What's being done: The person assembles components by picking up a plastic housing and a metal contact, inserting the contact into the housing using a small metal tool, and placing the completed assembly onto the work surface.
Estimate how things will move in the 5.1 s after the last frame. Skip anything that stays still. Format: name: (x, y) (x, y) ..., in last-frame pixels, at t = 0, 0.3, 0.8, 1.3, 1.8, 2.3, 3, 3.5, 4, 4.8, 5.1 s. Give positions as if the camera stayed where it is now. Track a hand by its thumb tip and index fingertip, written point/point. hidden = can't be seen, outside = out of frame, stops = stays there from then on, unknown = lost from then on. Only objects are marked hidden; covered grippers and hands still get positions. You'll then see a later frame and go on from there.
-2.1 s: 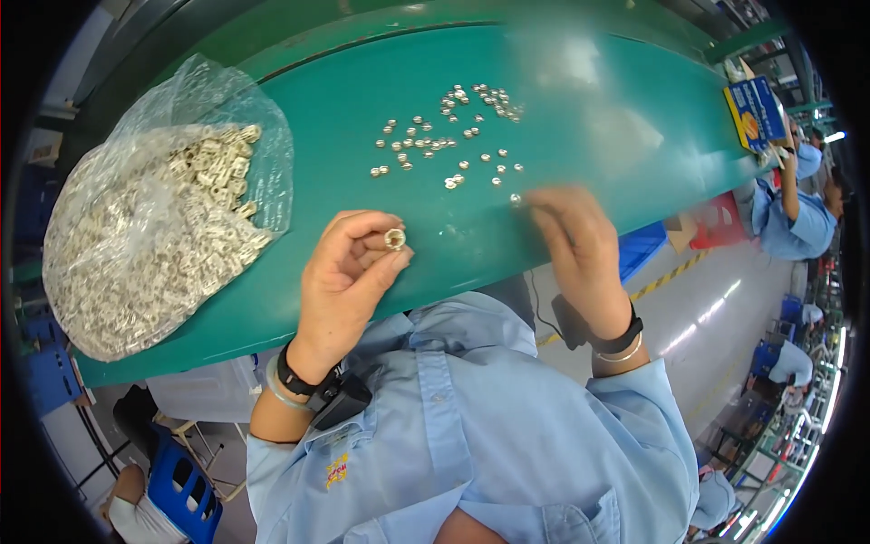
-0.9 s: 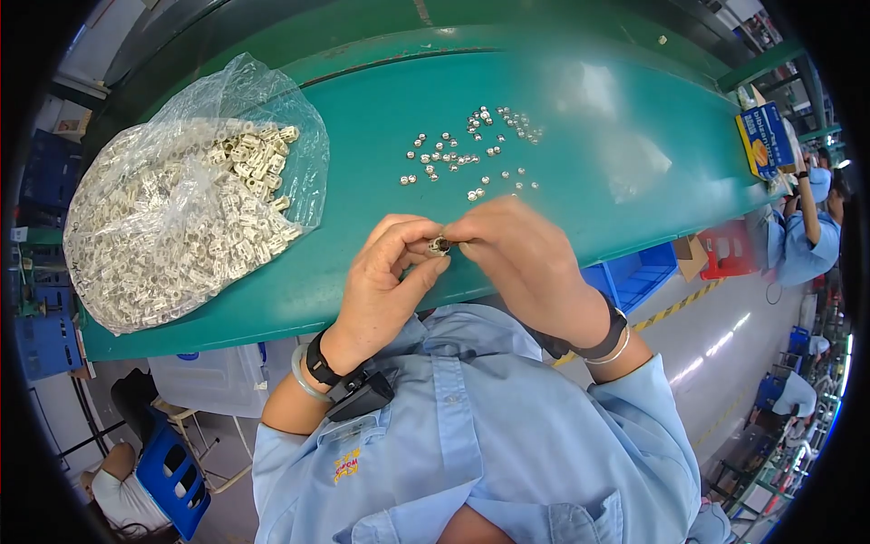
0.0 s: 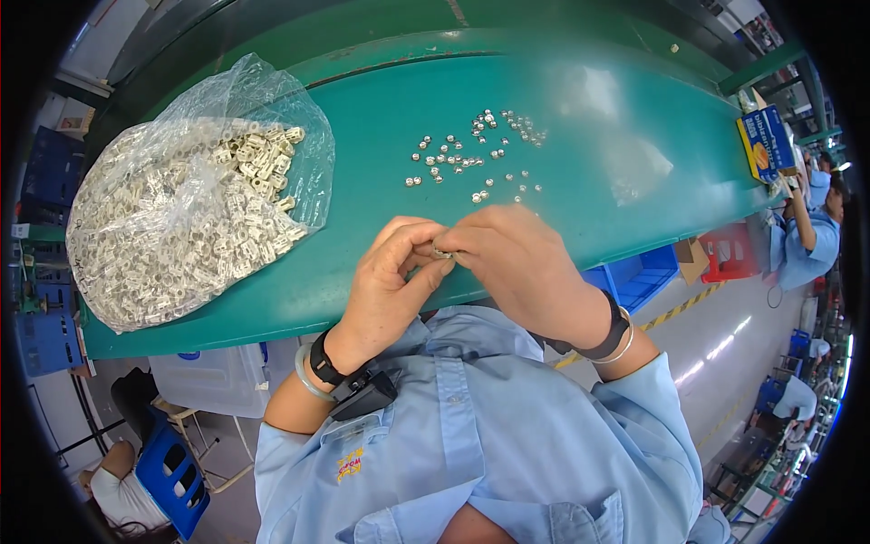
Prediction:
cream plastic housing: (443, 253) (441, 256) (431, 225) outside (600, 16) stops
cream plastic housing: hidden hidden hidden hidden hidden hidden (400, 251) (419, 251) (421, 251) (446, 248) (446, 248)
small dark metal tool: hidden hidden (478, 237) (464, 260) (466, 253) (473, 256) (572, 224) (543, 214) (542, 216) (470, 248) (461, 248)
small silver metal contact: hidden hidden hidden (544, 218) (544, 218) (544, 218) (544, 218) (539, 213) (539, 216) (457, 250) (449, 248)
left hand: (444, 266)/(444, 229) (443, 265)/(443, 230) (435, 241)/(437, 209) (393, 19)/(393, 9) (393, 7)/outside (277, 157)/(275, 145) (410, 265)/(411, 237) (428, 265)/(432, 238) (429, 265)/(433, 237) (447, 265)/(449, 233) (449, 266)/(450, 234)
right hand: (467, 261)/(449, 242) (462, 259)/(445, 244) (501, 244)/(493, 228) (479, 273)/(473, 258) (481, 269)/(476, 256) (486, 265)/(484, 252) (579, 223)/(578, 208) (557, 216)/(552, 202) (555, 222)/(545, 202) (494, 254)/(475, 233) (484, 254)/(464, 233)

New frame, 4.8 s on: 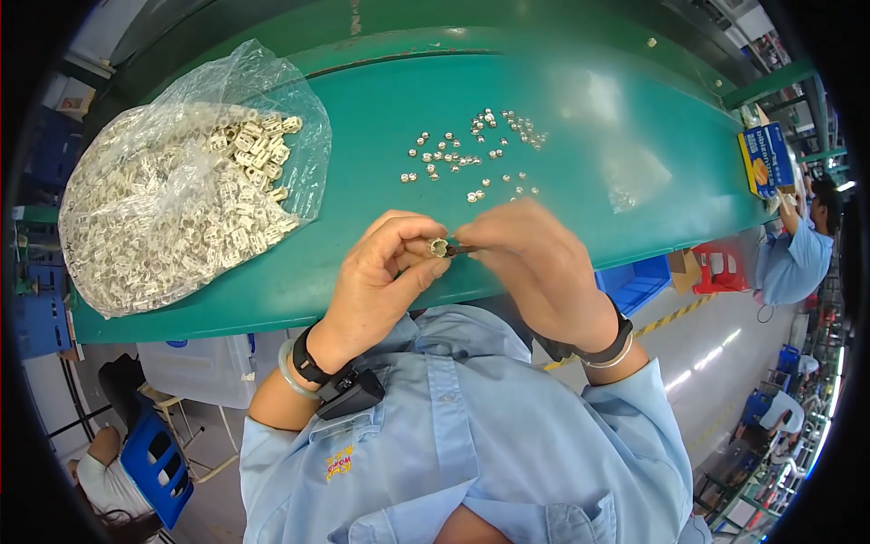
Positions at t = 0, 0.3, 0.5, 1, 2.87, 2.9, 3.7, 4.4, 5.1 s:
cream plastic housing: hidden hidden hidden hidden hidden hidden (362, 233) (431, 244) (445, 247)
small dark metal tool: (462, 249) (453, 248) (451, 250) hidden hidden hidden (529, 190) (528, 196) (459, 243)
small silver metal contact: hidden hidden hidden hidden hidden hidden (518, 191) (516, 199) (452, 245)
left hand: (438, 265)/(442, 232) (439, 266)/(443, 233) (439, 267)/(442, 233) (440, 270)/(441, 237) (279, 164)/(276, 149) (277, 167)/(274, 152) (365, 246)/(362, 218) (429, 262)/(432, 229) (444, 266)/(448, 232)
right hand: (486, 256)/(468, 233) (476, 255)/(457, 233) (474, 257)/(451, 236) (460, 263)/(437, 248) (494, 259)/(489, 246) (496, 258)/(491, 244) (546, 197)/(542, 181) (552, 208)/(548, 189) (480, 252)/(472, 236)

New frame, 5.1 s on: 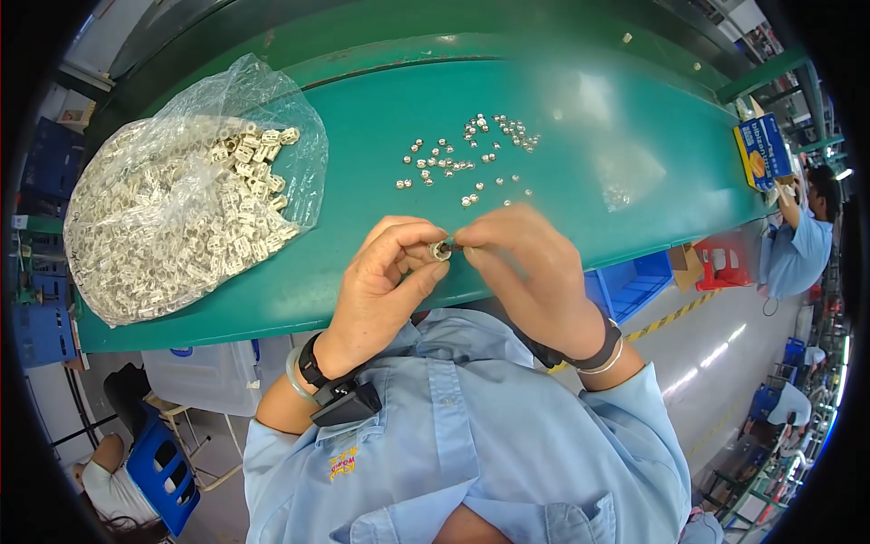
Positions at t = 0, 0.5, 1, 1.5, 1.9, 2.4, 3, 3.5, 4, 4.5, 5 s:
cream plastic housing: (440, 250) (438, 250) (436, 249) (409, 243) (415, 249) (430, 250) (419, 248) (425, 249) (437, 258) (429, 257) (429, 258)
small dark metal tool: (453, 245) (448, 246) (458, 242) (481, 239) (485, 235) (480, 242) (481, 234) (487, 234) (485, 247) (482, 253) (477, 252)
small silver metal contact: (446, 248) (441, 250) (447, 245) (476, 242) (477, 240) (460, 250) (470, 239) (471, 241) (468, 257) stops
right hand: (474, 254)/(465, 238) (466, 252)/(456, 237) (480, 244)/(474, 229) (500, 244)/(492, 231) (502, 237)/(494, 223) (505, 236)/(498, 220) (500, 237)/(492, 220) (509, 231)/(501, 215) (514, 230)/(501, 217) (504, 256)/(504, 237) (494, 262)/(494, 245)

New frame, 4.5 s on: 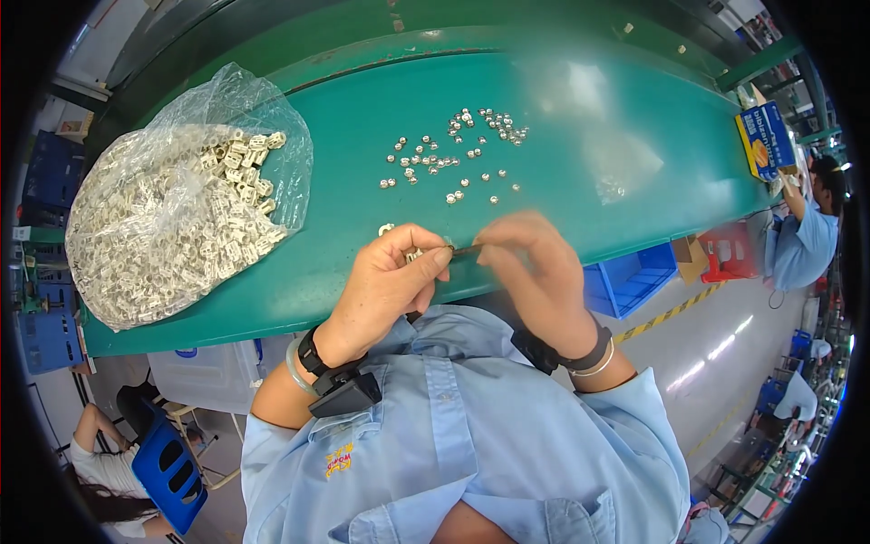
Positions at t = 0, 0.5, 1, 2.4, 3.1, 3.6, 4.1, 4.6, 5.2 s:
cream plastic housing: (413, 256) (414, 257) (415, 259) (390, 249) (403, 248) (417, 248) (419, 247) (417, 249) (420, 258)
small dark metal tool: (465, 252) (459, 250) (464, 247) (474, 234) (469, 236) (427, 249) (421, 248) hidden hidden
small silver metal contact: (450, 249) (451, 249) (453, 248) (466, 237) (457, 240) (414, 251) (414, 250) hidden hidden
left hand: (440, 251)/(445, 254) (443, 254)/(447, 254) (446, 258)/(449, 253) (399, 262)/(404, 232) (413, 265)/(406, 229) (422, 265)/(417, 230) stops
right hand: (488, 254)/(486, 234) (478, 260)/(475, 244) (486, 255)/(481, 237) (494, 237)/(485, 222) (493, 238)/(488, 219) (449, 253)/(439, 233) (441, 256)/(428, 240) (436, 262)/(419, 248) (430, 261)/(417, 248)

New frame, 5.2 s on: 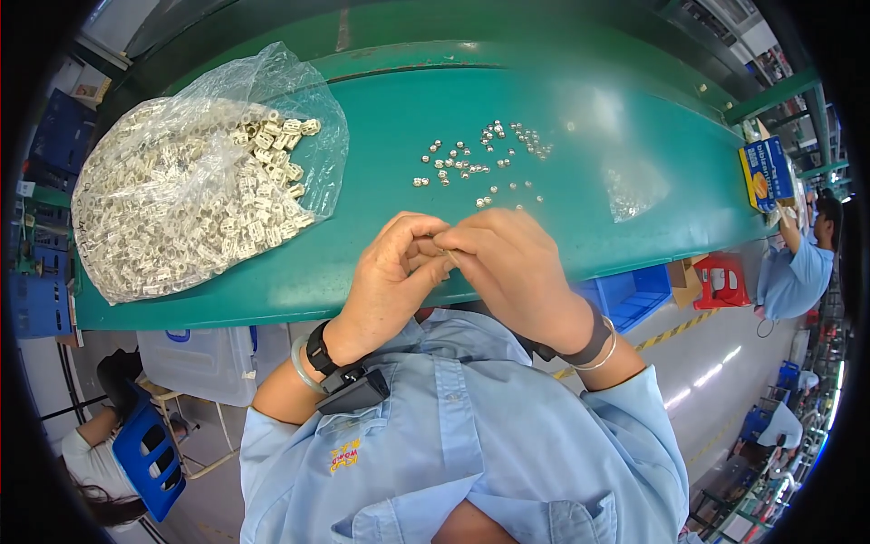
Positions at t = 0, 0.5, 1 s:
cream plastic housing: (447, 254) (406, 102) (411, 29)
small dark metal tool: hidden (495, 234) (474, 252)
left hand: (449, 263)/(449, 230) (406, 125)/(406, 96) (411, 30)/(411, 20)
right hand: (460, 256)/(452, 242) (514, 241)/(511, 227) (486, 267)/(484, 254)

